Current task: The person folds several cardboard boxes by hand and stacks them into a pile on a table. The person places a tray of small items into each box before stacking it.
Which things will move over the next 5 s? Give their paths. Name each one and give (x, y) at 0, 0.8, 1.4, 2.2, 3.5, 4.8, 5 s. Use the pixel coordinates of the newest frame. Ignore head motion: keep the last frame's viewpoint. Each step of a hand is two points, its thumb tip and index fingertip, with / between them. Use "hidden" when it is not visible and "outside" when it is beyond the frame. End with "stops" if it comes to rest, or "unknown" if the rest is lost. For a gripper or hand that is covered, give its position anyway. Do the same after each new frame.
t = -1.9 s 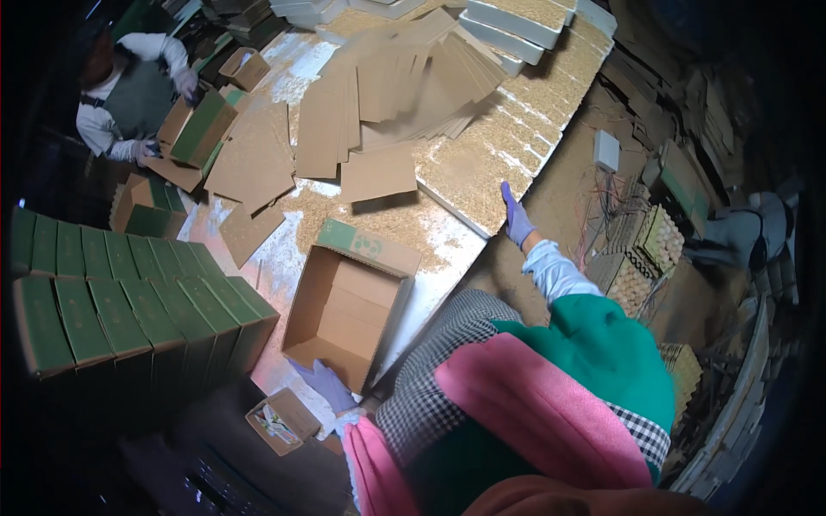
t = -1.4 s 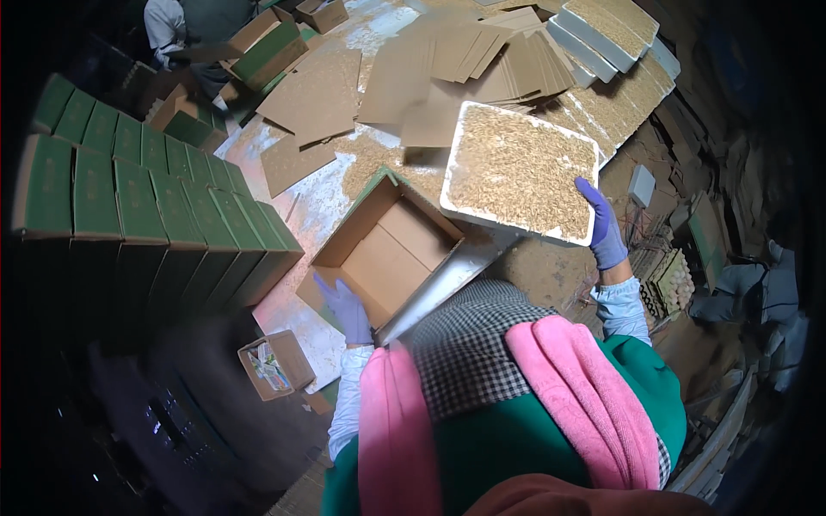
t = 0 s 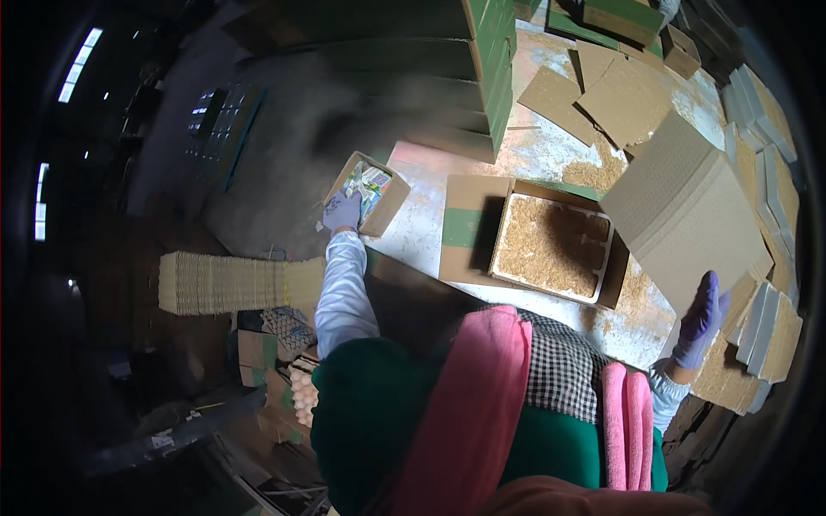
open green and brown cardboard box: (549, 245) (549, 245) (550, 239) (624, 143) outside hidden hidden
brown cardboard liner sheet: (684, 217) (563, 228) (550, 240) (618, 133) hidden hidden hidden
tall stack of green boxes: (432, 64) (432, 64) (432, 64) (432, 64) outside (453, 65) (453, 65)
small cardboard box of colorful leaflets: (366, 193) (366, 193) (366, 193) (366, 193) (366, 193) (366, 193) (386, 196)
flattened green and brown box: hidden hidden hidden (531, 232) (531, 232) (519, 235) (558, 259)
left hand: (359, 193)/(349, 194) (520, 301)/(524, 281) (532, 256)/(538, 236) (473, 90)/(457, 55) outside (333, 154)/(308, 143) (369, 198)/(364, 191)
right hand: (702, 273)/(705, 258) (596, 257)/(634, 222) (573, 260)/(577, 250) (661, 210)/(671, 189) (448, 137)/(488, 116) (502, 208)/(516, 177) (543, 238)/(555, 205)

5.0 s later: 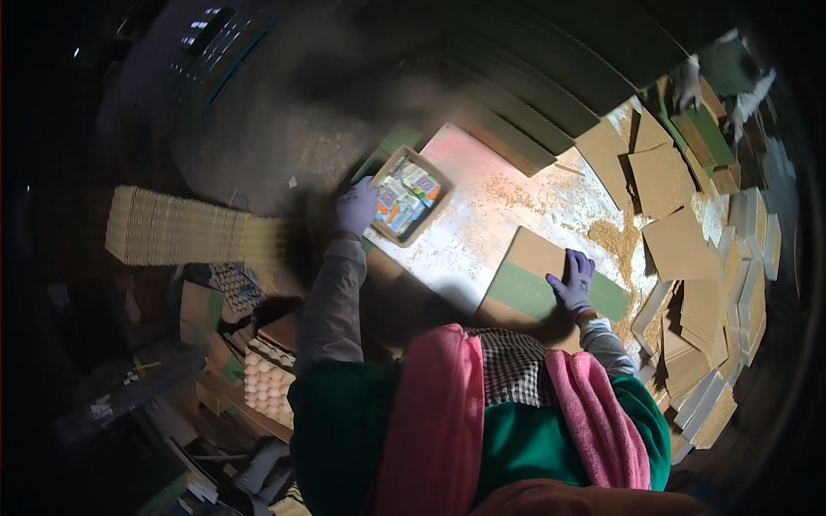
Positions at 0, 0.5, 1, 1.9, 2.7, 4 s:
small cardboard box of colorful leaflets: (407, 196) (482, 250) (490, 241) stops
flattened green and brown box: (549, 294) (565, 266) (565, 280) (563, 315) stops
left hand: (380, 188)/(374, 177) (455, 257)/(438, 228) (260, 413)/(269, 409) (427, 382)/(417, 374) (329, 294)/(336, 286) (392, 175)/(395, 179)
right hand: (549, 277)/(570, 250) (582, 268)/(592, 241) (478, 279)/(487, 278) (488, 296)/(495, 292) (350, 302)/(348, 300) (415, 156)/(436, 149)

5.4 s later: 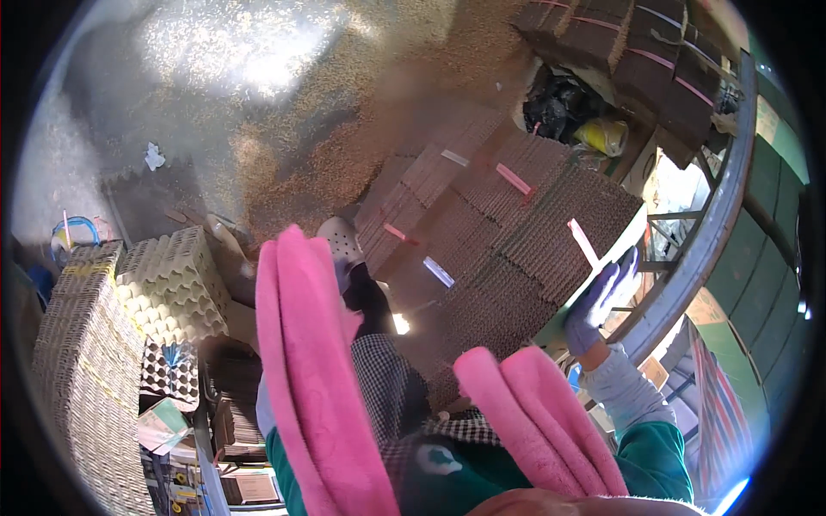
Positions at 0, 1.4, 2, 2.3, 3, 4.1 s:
small knife: hidden (386, 425) (479, 385) hidden hidden hidden
bundle of flattened boxes: (445, 316) (445, 316) (445, 316) (445, 316) (445, 316) outside
left hand: (370, 231)/(368, 223) (388, 430)/(389, 414) (476, 383)/(476, 374) (486, 372)/(486, 364) (427, 390)/(402, 384) (479, 503)/(460, 498)
right hand: (613, 268)/(631, 251) (596, 231)/(592, 221) (501, 395)/(495, 390) (529, 293)/(531, 290) (506, 318)/(493, 308) (530, 486)/(547, 473)

